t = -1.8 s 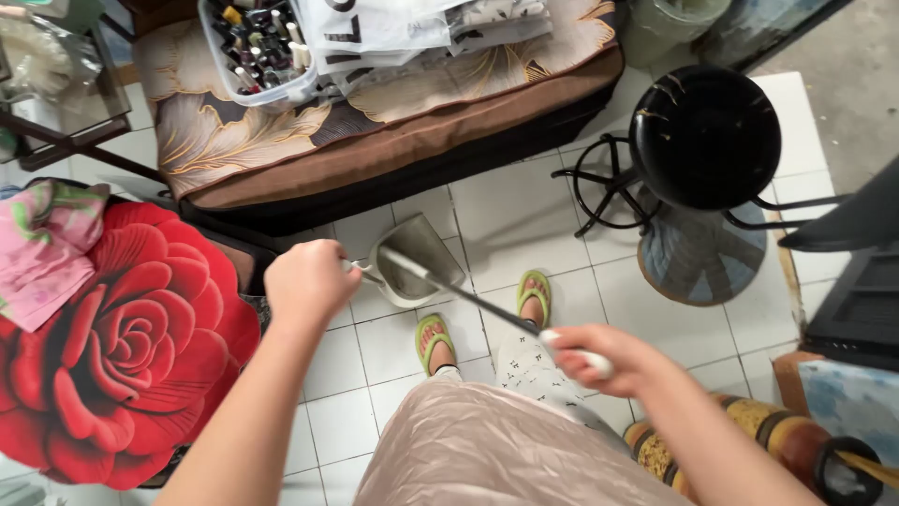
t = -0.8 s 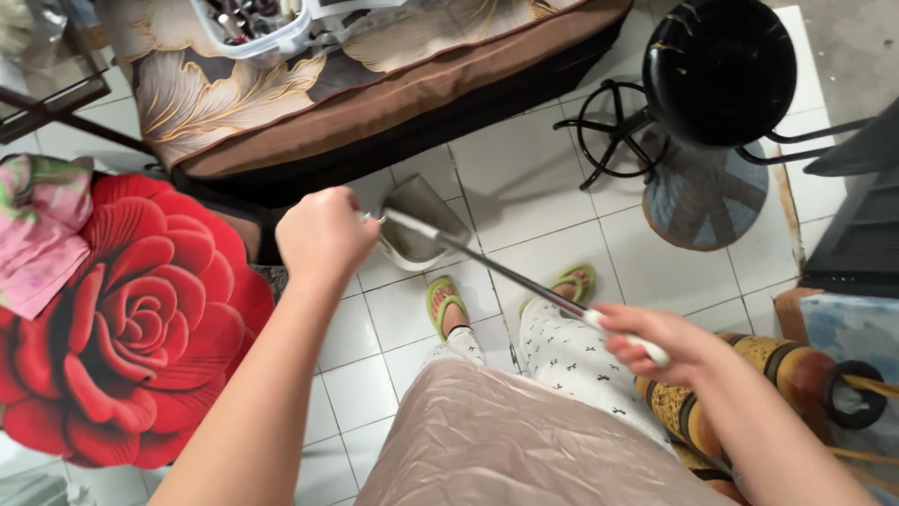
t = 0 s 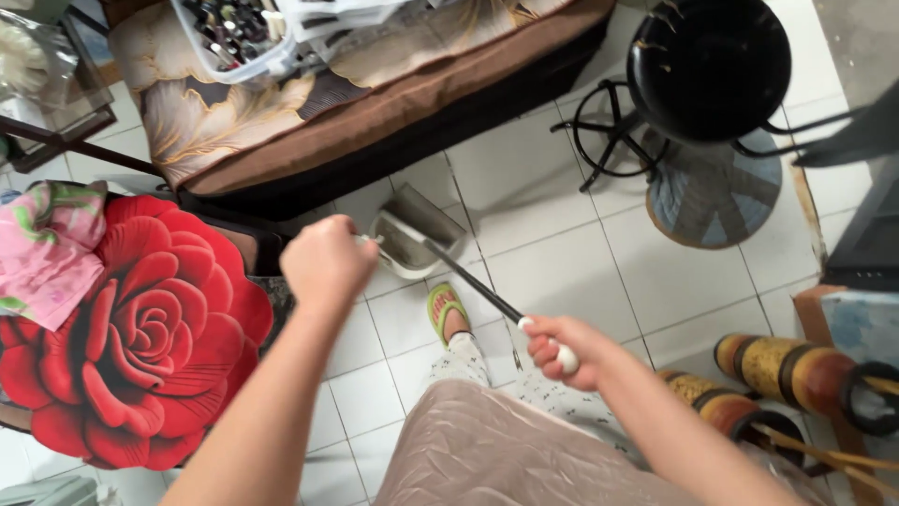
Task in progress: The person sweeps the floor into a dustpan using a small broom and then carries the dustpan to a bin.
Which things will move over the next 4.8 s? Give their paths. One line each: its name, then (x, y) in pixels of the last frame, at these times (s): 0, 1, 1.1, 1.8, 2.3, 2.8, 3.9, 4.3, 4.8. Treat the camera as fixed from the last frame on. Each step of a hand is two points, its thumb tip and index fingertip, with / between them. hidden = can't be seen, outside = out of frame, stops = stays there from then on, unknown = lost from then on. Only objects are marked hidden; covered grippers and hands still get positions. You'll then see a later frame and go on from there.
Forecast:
white long-handled dustpan: (417, 232) (520, 281) (519, 282) (507, 270) (534, 261) (534, 269) (451, 249) (374, 233) (370, 227)
small broom with metal handle: (466, 275) (569, 314) (588, 311) (549, 312) (713, 308) (563, 315) (562, 266) (536, 229) (491, 254)
left hand: (369, 242)/(351, 237) (457, 281)/(440, 270) (451, 287)/(433, 275) (440, 283)/(438, 266) (442, 279)/(450, 261) (457, 270)/(452, 272) (345, 281)/(329, 264) (315, 268)/(305, 258) (291, 245)/(277, 233)
right hand: (527, 329)/(522, 320) (649, 376)/(626, 347) (673, 379)/(652, 350) (616, 381)/(602, 348) (712, 385)/(716, 360) (609, 362)/(621, 364) (668, 325)/(638, 303) (539, 291)/(548, 267) (581, 295)/(562, 278)

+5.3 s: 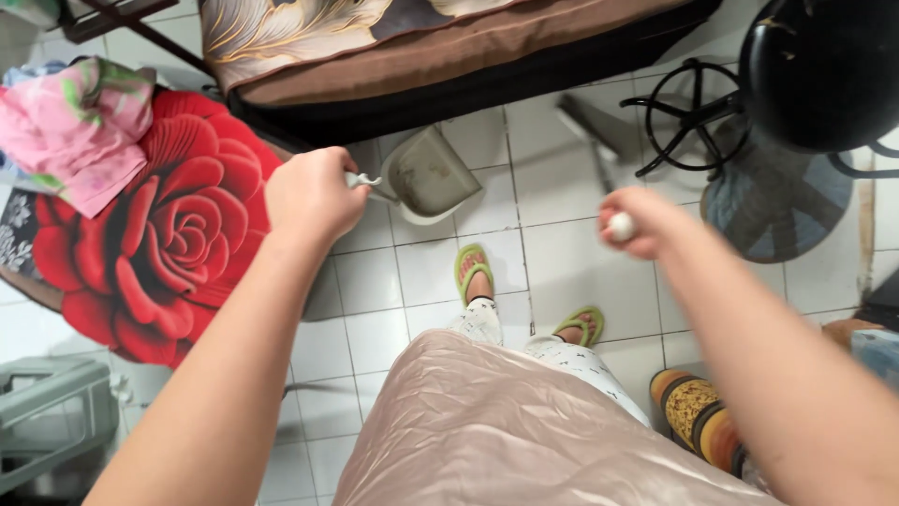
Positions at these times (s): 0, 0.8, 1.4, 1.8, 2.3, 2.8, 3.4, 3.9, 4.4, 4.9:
white long-handled dustpan: (428, 176) (424, 191) (437, 206) (537, 258) (619, 364) (634, 376) (616, 390) (605, 383) (622, 378) (579, 323)
small broom with metal handle: (601, 167) (630, 204) (506, 264) (672, 352) (689, 433) (674, 463) (662, 455) (725, 457) (656, 431) (640, 374)
left hand: (364, 187)/(351, 175) (348, 179)/(338, 171) (356, 204)/(343, 197) (446, 283)/(441, 269) (558, 360)/(564, 345) (579, 362)/(583, 356) (573, 387)/(553, 397) (591, 404)/(582, 402) (548, 403)/(538, 409) (484, 319)/(471, 335)
right hand: (605, 204)/(612, 204) (673, 285)/(675, 249) (565, 330)/(550, 292) (686, 450)/(692, 413) (649, 466)/(656, 471) outside outside/(639, 482) outside/(730, 504) outside/(638, 468) outside/(628, 492)

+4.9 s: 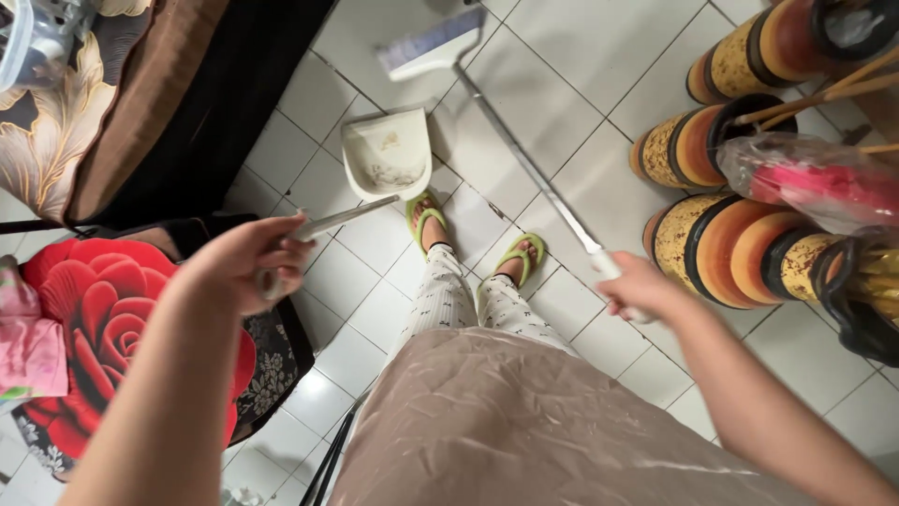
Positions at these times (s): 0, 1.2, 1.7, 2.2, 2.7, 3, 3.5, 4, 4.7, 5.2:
white long-handled dustpan: (386, 156) (292, 116) (266, 112) (276, 84) (300, 104) (292, 144) (305, 141) (314, 163) (299, 186) (216, 252)
small broom with metal handle: (523, 159) (504, 73) (415, 151) (451, 49) (419, 1) outside (419, 98) outside (414, 91) (345, 77)
left hand: (297, 219)/(291, 239) (198, 142)/(177, 151) (204, 133)/(181, 142) (216, 133)/(208, 134) (210, 258)/(195, 265) (228, 268)/(216, 265) (238, 214)/(226, 216) (280, 296)/(253, 295) (292, 315)/(269, 316) (184, 378)/(176, 371)
right hand: (597, 286)/(596, 265) (535, 163)/(544, 171) (500, 216)/(510, 222) (497, 101)/(498, 87) outside outside (509, 47)/(494, 68) (518, 12)/outside (509, 57)/(485, 63) (381, 124)/(385, 92)

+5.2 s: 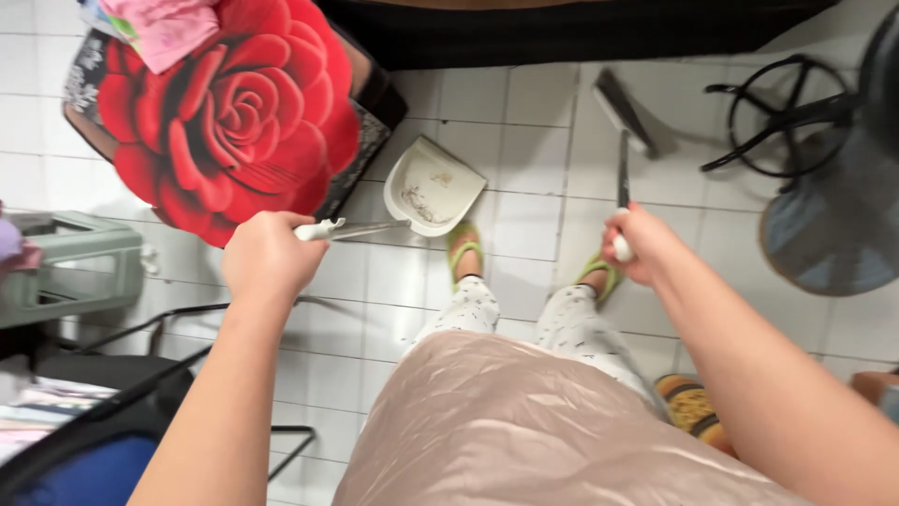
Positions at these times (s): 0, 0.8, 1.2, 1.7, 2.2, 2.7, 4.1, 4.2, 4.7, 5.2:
white long-handled dustpan: (433, 187) (404, 167) (453, 192) (561, 234) (586, 246) (577, 230) (768, 309) (769, 308) (886, 375) outside
small broom with metal handle: (624, 166) (481, 157) (641, 199) (798, 287) (617, 329) (760, 359) (695, 379) (696, 358) (882, 442) outside
left hand: (318, 244)/(313, 227) (286, 205)/(282, 195) (335, 229)/(324, 206) (443, 238)/(439, 215) (522, 192)/(522, 175) (512, 168)/(530, 161) (701, 265)/(718, 240) (711, 295)/(709, 262) (854, 381)/(844, 372) outside
right hand: (608, 224)/(627, 199) (528, 246)/(516, 206) (735, 288)/(702, 240) (831, 378)/(829, 349) (673, 423)/(664, 380) (712, 415)/(736, 402) (625, 414)/(648, 399) (638, 426)/(657, 400) outside/(852, 500) outside

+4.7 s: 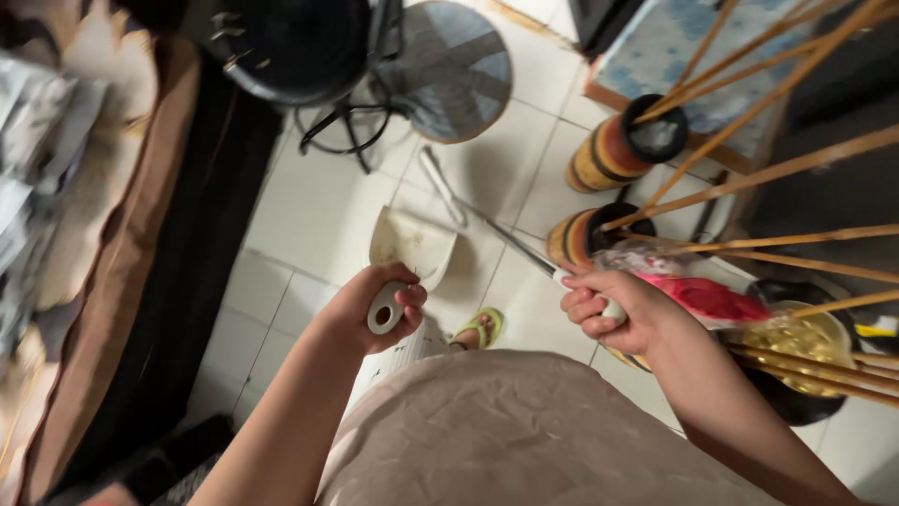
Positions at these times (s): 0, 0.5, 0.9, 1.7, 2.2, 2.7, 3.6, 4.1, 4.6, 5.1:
white long-handled dustpan: (413, 247) outside outside outside outside outside outside outside outside outside
small broom with metal handle: (503, 235) (597, 60) outside outside outside outside outside outside outside outside
left hand: (410, 274)/(403, 278) (469, 51)/(462, 59) outside outside outside outside outside outside outside outside
right hand: (571, 282)/(557, 264) (620, 113)/(632, 122) (639, 5)/outside outside outside outside outside outside outside outside

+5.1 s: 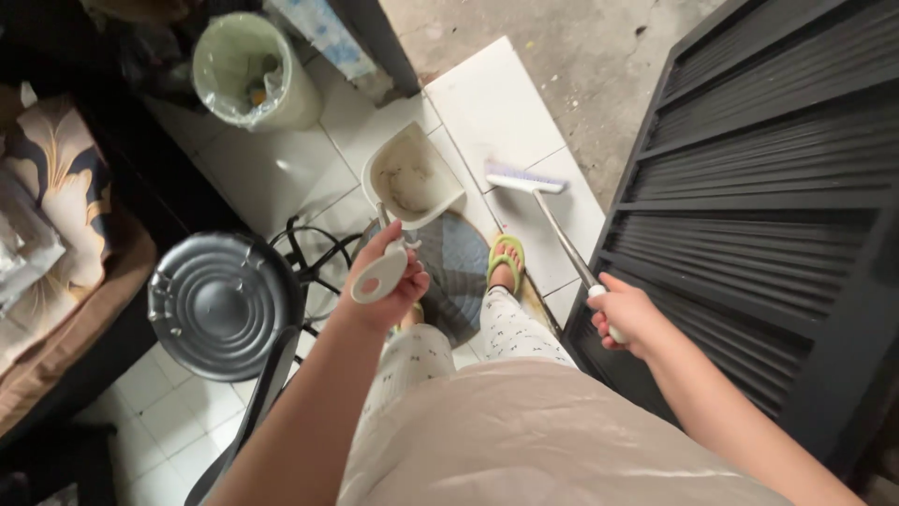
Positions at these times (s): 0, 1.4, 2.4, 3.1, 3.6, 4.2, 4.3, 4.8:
white long-handled dustpan: (412, 177) (501, 48) (508, 50) (497, 34) (496, 19) outside outside outside
small broom with metal handle: (562, 236) (565, 199) (552, 234) (559, 205) (495, 102) (562, 139) (565, 134) outside
left hand: (396, 227)/(400, 248) outside outside/(496, 4) outside outside outside outside outside
right hand: (592, 302)/(601, 276) (526, 240)/(528, 244) (500, 241)/(505, 242) (548, 269)/(553, 272) (483, 155)/(498, 154) (535, 172)/(557, 184) (530, 159)/(555, 180) (505, 44)/(508, 57)

